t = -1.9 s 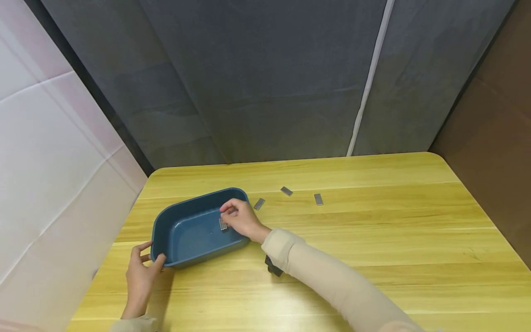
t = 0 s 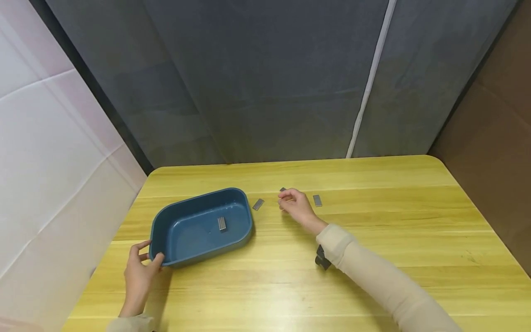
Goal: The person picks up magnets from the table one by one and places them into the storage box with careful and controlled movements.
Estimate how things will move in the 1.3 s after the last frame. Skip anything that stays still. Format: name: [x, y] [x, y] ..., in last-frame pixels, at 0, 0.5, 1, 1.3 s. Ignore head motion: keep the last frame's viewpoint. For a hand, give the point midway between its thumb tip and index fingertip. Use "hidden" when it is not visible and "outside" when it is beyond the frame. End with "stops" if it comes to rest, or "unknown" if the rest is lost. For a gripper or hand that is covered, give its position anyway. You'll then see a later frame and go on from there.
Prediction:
right hand: [268, 199] [287, 200] [298, 200] [303, 197]

